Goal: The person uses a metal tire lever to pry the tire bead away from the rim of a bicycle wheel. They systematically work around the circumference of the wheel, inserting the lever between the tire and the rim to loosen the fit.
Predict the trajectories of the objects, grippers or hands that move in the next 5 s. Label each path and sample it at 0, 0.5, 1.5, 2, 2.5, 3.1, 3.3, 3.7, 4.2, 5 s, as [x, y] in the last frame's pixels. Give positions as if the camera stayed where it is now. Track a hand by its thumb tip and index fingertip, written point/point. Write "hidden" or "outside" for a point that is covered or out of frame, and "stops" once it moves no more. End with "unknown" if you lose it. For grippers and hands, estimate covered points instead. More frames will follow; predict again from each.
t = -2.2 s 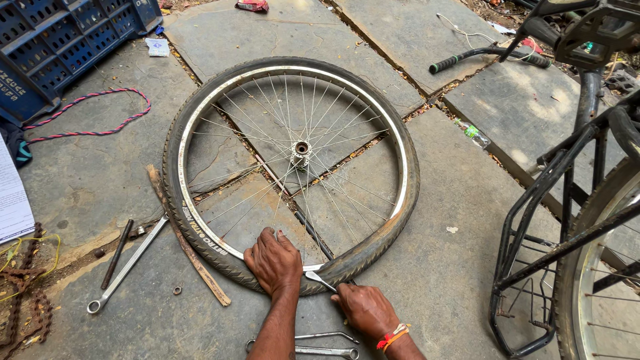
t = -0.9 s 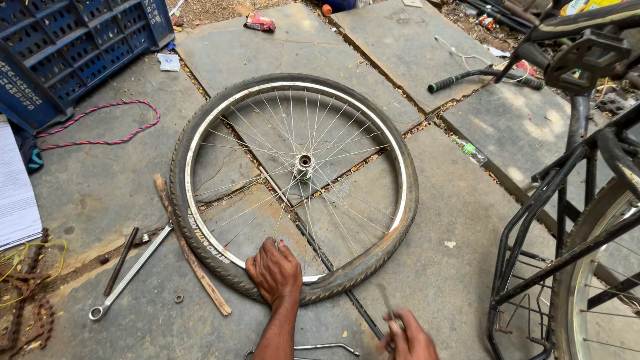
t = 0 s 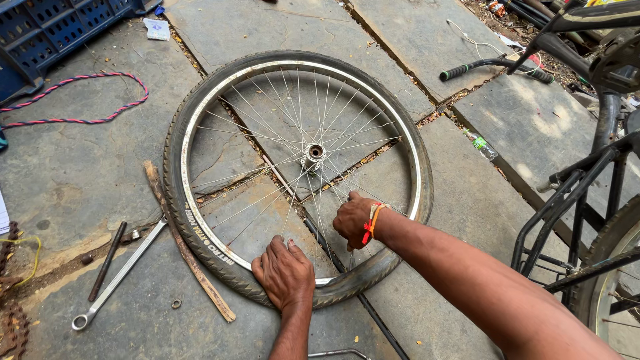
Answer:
bicycle wheel with tire: [299, 180] [301, 181] [305, 173] [312, 181] stops
metal tire lever: [352, 250] [338, 266] [355, 277] [359, 268] [340, 260] [352, 261] [339, 263] [336, 270] [332, 279] [340, 279]
right hand: [353, 252]/[357, 236] [346, 259]/[349, 252] [364, 280]/[373, 281] [360, 262]/[367, 256] [340, 244]/[339, 238] [355, 261]/[358, 246] [347, 264]/[344, 251] [349, 268]/[360, 264] [348, 269]/[355, 260] [359, 282]/[359, 277]

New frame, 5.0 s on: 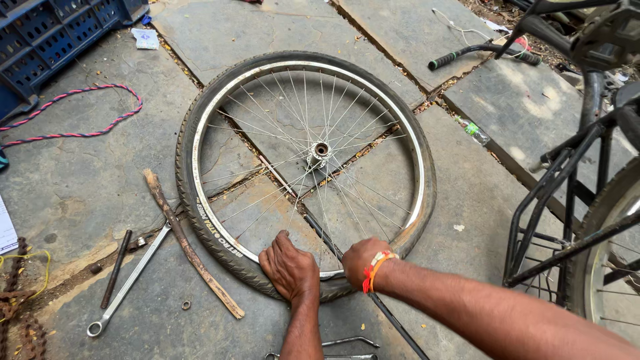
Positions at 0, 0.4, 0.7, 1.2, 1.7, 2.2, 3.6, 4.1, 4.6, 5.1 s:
metal tire lever: [341, 274] [361, 289] [354, 293] [396, 312] [379, 286] [344, 252] hidden [349, 285] [343, 270] [344, 291]
left hand: [288, 246]/[284, 235] [286, 244]/[283, 234] [284, 242]/[281, 235] [291, 242]/[277, 231] [273, 240]/[254, 224] [270, 238]/[254, 224] [268, 247]/[255, 221] [266, 250]/[256, 222] [265, 247]/[255, 223] [265, 245]/[255, 220]
right hand: [360, 275]/[360, 270] [374, 305]/[373, 304] [353, 310]/[357, 312] [397, 323]/[395, 320] [385, 290]/[381, 282] [349, 240]/[347, 244] [345, 277]/[348, 278] [362, 302]/[371, 295] [353, 296]/[357, 304] [344, 301]/[349, 308]

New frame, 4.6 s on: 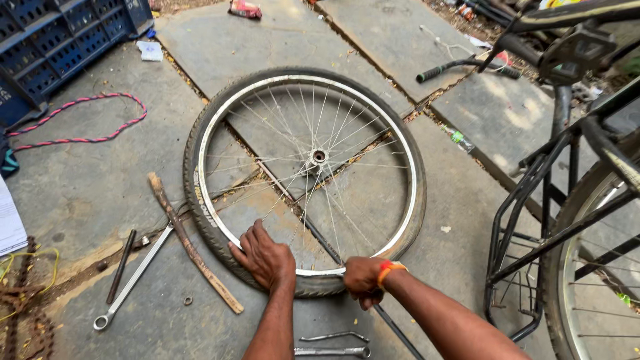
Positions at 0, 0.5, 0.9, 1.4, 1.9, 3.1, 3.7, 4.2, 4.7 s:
bicycle wheel with tire: [306, 181] [309, 177] [306, 180] [320, 190] [320, 185] [318, 182] [315, 185] [315, 189] [312, 184]
metal tire lever: [344, 267] [346, 287] [341, 288] [342, 284] [341, 284] [339, 289] stops
left hand: [269, 248]/[259, 225] [269, 246]/[259, 222] [276, 245]/[261, 226] [308, 310]/[313, 290] [317, 311]/[319, 284] [318, 322]/[319, 287] [311, 311]/[317, 288] [297, 278]/[289, 259] [287, 244]/[281, 251]
right hand: [354, 291]/[358, 299] [346, 296]/[351, 303] [338, 294]/[347, 304] [337, 291]/[346, 297] [340, 294]/[343, 300] [341, 307]/[346, 297] [335, 296]/[342, 314] [336, 300]/[343, 313] [337, 303]/[350, 314]

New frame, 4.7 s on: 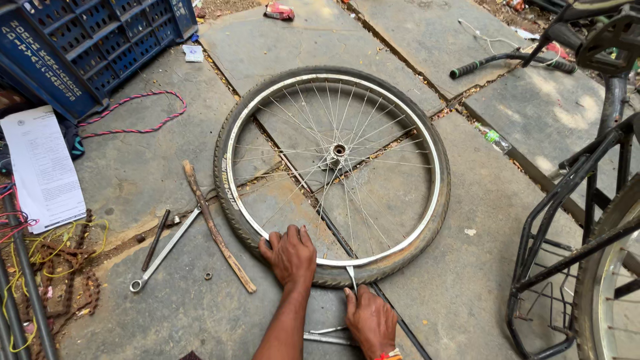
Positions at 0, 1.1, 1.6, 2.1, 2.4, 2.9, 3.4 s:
metal tire lever: [354, 283] [355, 286] [364, 281] [334, 313] [350, 284] [348, 271] [328, 267]
right hand: [349, 293]/[361, 305] [353, 294]/[363, 304] [365, 290]/[380, 296] [335, 322]/[341, 326] [354, 291]/[350, 278] [356, 273]/[346, 268] [342, 275]/[346, 276]

